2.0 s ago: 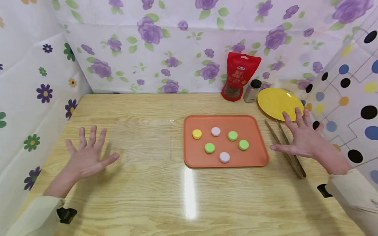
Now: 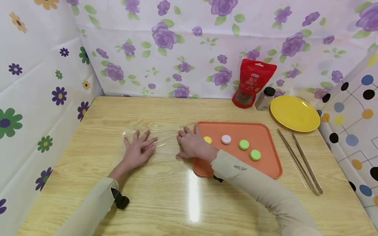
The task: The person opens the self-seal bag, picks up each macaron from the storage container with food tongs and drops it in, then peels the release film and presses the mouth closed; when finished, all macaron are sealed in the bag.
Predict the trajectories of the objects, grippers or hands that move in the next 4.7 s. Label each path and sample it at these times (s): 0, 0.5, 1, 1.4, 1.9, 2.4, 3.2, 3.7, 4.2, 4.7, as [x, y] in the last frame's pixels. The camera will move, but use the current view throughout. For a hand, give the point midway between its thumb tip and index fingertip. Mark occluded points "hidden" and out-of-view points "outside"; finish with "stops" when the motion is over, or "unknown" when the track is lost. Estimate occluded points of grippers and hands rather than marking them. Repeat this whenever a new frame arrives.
metal food tongs: [302, 162] [302, 162] [302, 162] [303, 159] [304, 162] [300, 165] [298, 172] [296, 169] [266, 155] [222, 143]
green macaron: [255, 155] [255, 155] [255, 155] [255, 155] [255, 155] [255, 155] [255, 155] [254, 152] [227, 145] [185, 140]
right hand: [175, 146] [225, 133] [300, 149] [293, 147] [294, 151] [289, 161] [281, 166] [280, 163] [253, 152] [211, 142]

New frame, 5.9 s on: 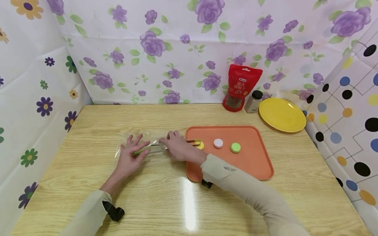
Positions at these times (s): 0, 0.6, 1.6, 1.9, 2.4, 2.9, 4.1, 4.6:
metal food tongs: [168, 147] [174, 146] [261, 150] [272, 153] [272, 155] [271, 157] [220, 146] [186, 145]
green macaron: [236, 147] [236, 147] [236, 147] [236, 147] [236, 147] [236, 148] [186, 144] [154, 146]
right hand: [161, 145] [170, 146] [249, 148] [259, 150] [258, 152] [257, 154] [209, 145] [177, 145]

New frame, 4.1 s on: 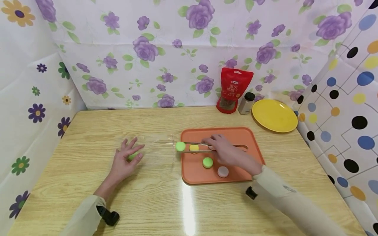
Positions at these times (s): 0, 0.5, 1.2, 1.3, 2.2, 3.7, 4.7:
metal food tongs: [214, 147] [181, 147] [167, 149] [165, 149] [180, 149] [247, 151] [245, 152]
green macaron: [180, 146] [148, 149] [137, 143] stops
right hand: [203, 147] [172, 147] [161, 148] [160, 149] [174, 147] [237, 149] [234, 150]

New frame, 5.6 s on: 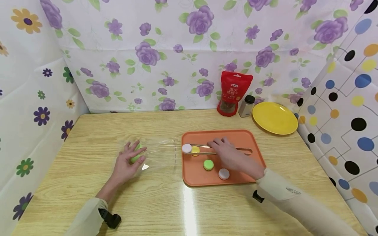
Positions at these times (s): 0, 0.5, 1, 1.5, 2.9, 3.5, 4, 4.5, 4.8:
metal food tongs: [220, 150] [184, 152] [168, 154] [164, 157] [233, 151] [227, 151] [225, 151] [221, 149] [205, 148]
pale pink macaron: [187, 149] [151, 157] [138, 167] hidden [138, 171] stops
yellow macaron: [196, 151] [196, 151] [196, 151] [196, 151] [196, 151] [196, 151] [195, 151] [189, 149] [173, 151]
right hand: [211, 150] [176, 152] [162, 156] [156, 156] [222, 151] [216, 150] [214, 150] [209, 149] [194, 149]

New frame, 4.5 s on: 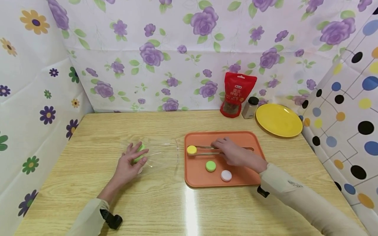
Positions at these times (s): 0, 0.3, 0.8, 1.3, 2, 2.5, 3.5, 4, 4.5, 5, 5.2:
metal food tongs: [223, 150] [207, 149] [181, 150] [178, 152] [178, 152] [184, 152] [246, 159] [244, 157] [242, 157] [237, 156] [230, 154]
yellow macaron: [192, 150] [176, 152] [150, 157] [148, 159] stops
green macaron: [211, 167] [211, 167] [211, 167] [211, 167] [211, 167] [211, 167] [211, 167] [211, 167] [209, 161] [202, 155] [195, 153]
right hand: [212, 150] [197, 150] [172, 152] [169, 152] [170, 154] [177, 151] [234, 157] [232, 158] [230, 158] [224, 154] [218, 153]

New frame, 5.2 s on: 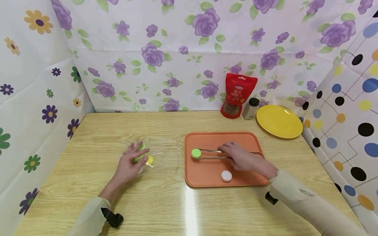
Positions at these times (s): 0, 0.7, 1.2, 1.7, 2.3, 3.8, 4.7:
metal food tongs: [230, 155] [196, 149] [183, 148] [180, 148] [196, 148] [265, 180] [237, 166]
green macaron: [196, 153] [164, 151] [151, 149] [149, 151] [152, 152] stops
pale pink macaron: [226, 176] [226, 176] [226, 176] [226, 176] [226, 176] [226, 176] [202, 161]
right hand: [218, 154] [187, 149] [175, 147] [172, 148] [190, 148] [251, 177] [227, 165]

